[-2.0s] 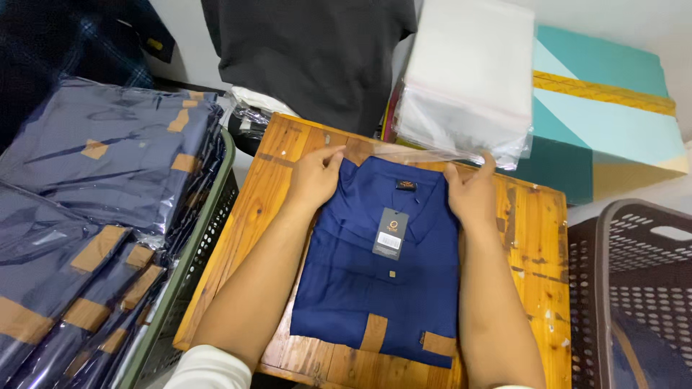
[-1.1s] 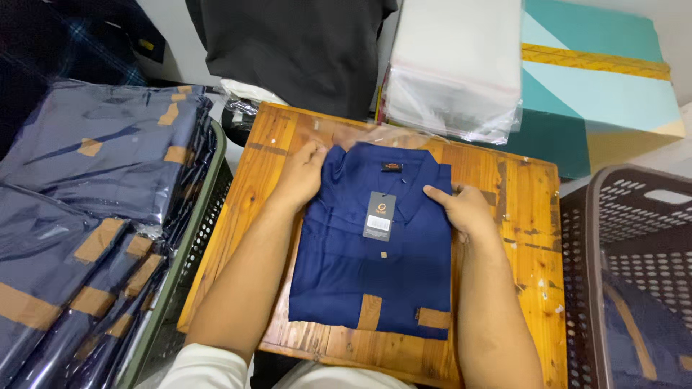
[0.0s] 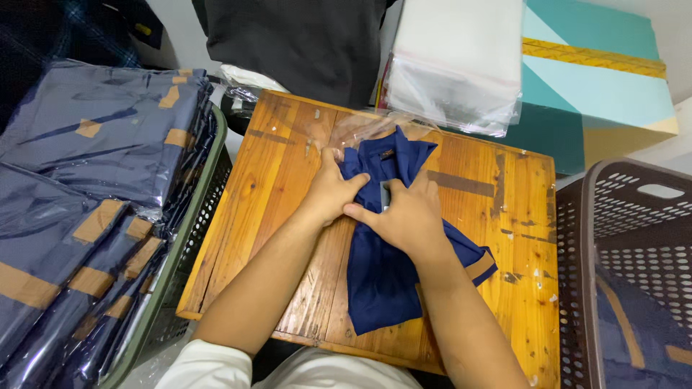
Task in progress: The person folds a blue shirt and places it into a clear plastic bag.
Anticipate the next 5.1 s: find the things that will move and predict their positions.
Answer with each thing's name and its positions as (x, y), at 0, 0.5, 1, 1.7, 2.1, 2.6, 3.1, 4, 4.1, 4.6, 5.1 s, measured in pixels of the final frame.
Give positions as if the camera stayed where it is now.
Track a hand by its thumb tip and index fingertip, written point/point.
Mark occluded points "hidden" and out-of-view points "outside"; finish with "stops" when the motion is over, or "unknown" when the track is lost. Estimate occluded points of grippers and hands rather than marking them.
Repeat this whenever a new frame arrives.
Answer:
navy blue polo shirt: (398, 232) (401, 230) (411, 255) (416, 267) (413, 267) (416, 260) (409, 255) (387, 252) (387, 249) (394, 225) (394, 218)
clear plastic bag: (373, 130) (363, 131) (364, 134) (363, 137) (358, 137) (356, 131) (356, 136) (363, 137) (365, 139) (392, 149) (399, 153)
left hand: (368, 175)/(346, 160) (370, 170)/(349, 157) (329, 143)/(328, 146) (340, 177)/(350, 171) (351, 162)/(352, 157) (361, 173)/(371, 157) (371, 176)/(384, 159) (376, 189)/(395, 165) (381, 197)/(402, 180) (411, 241)/(427, 227) (349, 162)/(343, 141)
right hand: (347, 208)/(388, 186) (364, 197)/(386, 175) (408, 223)/(404, 213) (419, 230)/(413, 224) (414, 235)/(409, 228) (426, 222)/(422, 217) (412, 212)/(414, 206) (389, 209)/(388, 200) (394, 205)/(390, 191) (398, 190)/(395, 182) (407, 180)/(405, 173)

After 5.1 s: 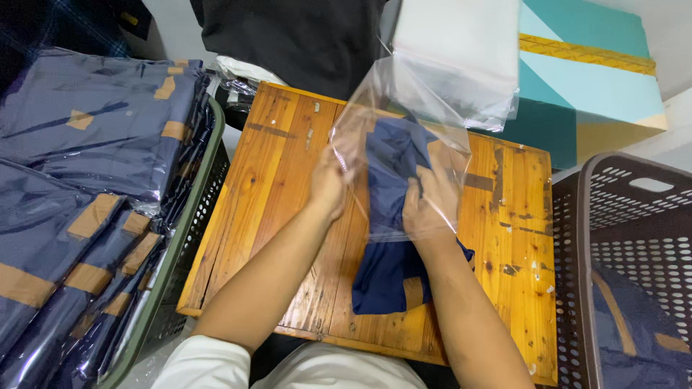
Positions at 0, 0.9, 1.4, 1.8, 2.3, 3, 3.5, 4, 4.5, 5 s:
navy blue polo shirt: (398, 214) (411, 193) (416, 189) (422, 189) (430, 197) stops
clear plastic bag: (400, 149) (433, 153) (439, 151) (442, 151) (442, 159) (433, 163) stops
left hand: (351, 158)/(344, 137) (380, 172)/(385, 159) (405, 228)/(372, 162) (387, 221)/(377, 178) (420, 231)/(392, 184) (408, 212)/(384, 166) (393, 198)/(406, 172) (406, 205)/(414, 174) (403, 208)/(407, 179) (406, 212)/(418, 182)
right hand: (411, 176)/(409, 169) (437, 155)/(441, 149) (447, 145)/(448, 137) (451, 162)/(459, 132) (439, 158)/(463, 139) (399, 164)/(406, 134) (376, 174)/(370, 139) (403, 168)/(413, 133) (422, 168)/(453, 153) (383, 167)/(387, 134)

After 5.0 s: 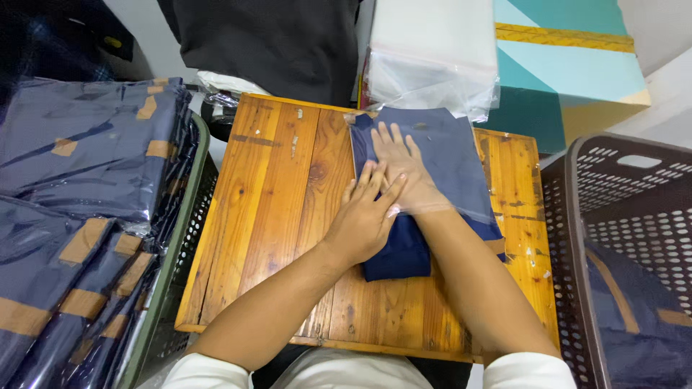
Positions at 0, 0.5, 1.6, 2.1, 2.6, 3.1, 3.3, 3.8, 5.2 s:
navy blue polo shirt: (425, 191) (421, 190) (409, 197) (406, 202) (409, 195) (409, 193) (411, 193) (412, 191) (409, 185)
clear plastic bag: (419, 162) (416, 163) (415, 169) (411, 175) (416, 167) (416, 167) (416, 167) (419, 166) (410, 160)
left hand: (396, 208)/(405, 176) (397, 213)/(403, 180) (348, 194)/(329, 167) (346, 241)/(330, 215) (342, 230)/(325, 212) (363, 266)/(364, 231) (360, 260)/(353, 225) (368, 221)/(382, 186) (376, 165)/(358, 163)
right hand: (372, 165)/(373, 132) (390, 208)/(392, 169) (461, 226)/(466, 226) (445, 263)/(470, 257) (454, 268)/(489, 248) (378, 283)/(390, 244) (371, 282)/(368, 243) (374, 272)/(372, 233) (415, 247)/(395, 229)

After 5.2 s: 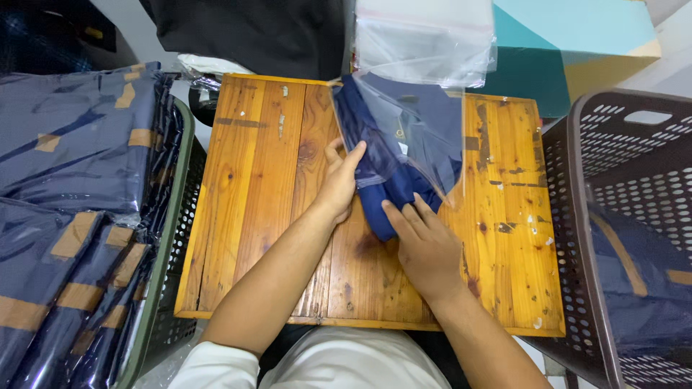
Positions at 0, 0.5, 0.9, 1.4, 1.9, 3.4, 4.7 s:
navy blue polo shirt: (398, 158) (397, 147) (394, 144) (392, 135) (393, 146) stops
clear plastic bag: (400, 132) (398, 127) (396, 122) (394, 111) (390, 118) (389, 124) (390, 125)
left hand: (362, 139)/(346, 139) (365, 153)/(353, 139) (354, 166)/(351, 149) (348, 134)/(353, 132) (355, 141)/(337, 136) (462, 190)/(464, 192) (460, 204)/(464, 199)
right hand: (407, 221)/(385, 204) (405, 212)/(382, 195) (401, 209)/(381, 193) (399, 194)/(376, 181) (451, 216)/(455, 199) (454, 204)/(474, 200) (450, 197)/(464, 200)

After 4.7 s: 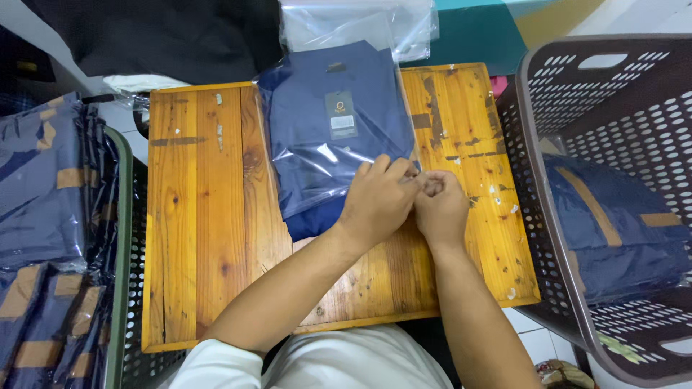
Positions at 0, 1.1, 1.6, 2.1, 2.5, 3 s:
navy blue polo shirt: (339, 138) (336, 132) (333, 135) (329, 137) (329, 136) (323, 117)
clear plastic bag: (335, 117) (334, 112) (334, 116) (325, 118) (321, 119) (316, 112)
left hand: (414, 190)/(418, 184) (278, 204)/(263, 186) (269, 190)/(267, 182) (264, 195)/(262, 186) stops
right hand: (410, 180)/(425, 181) (406, 182)/(423, 164) (302, 239)/(293, 221) (301, 206)/(283, 175) (316, 193)/(293, 167) (310, 182)/(285, 147)

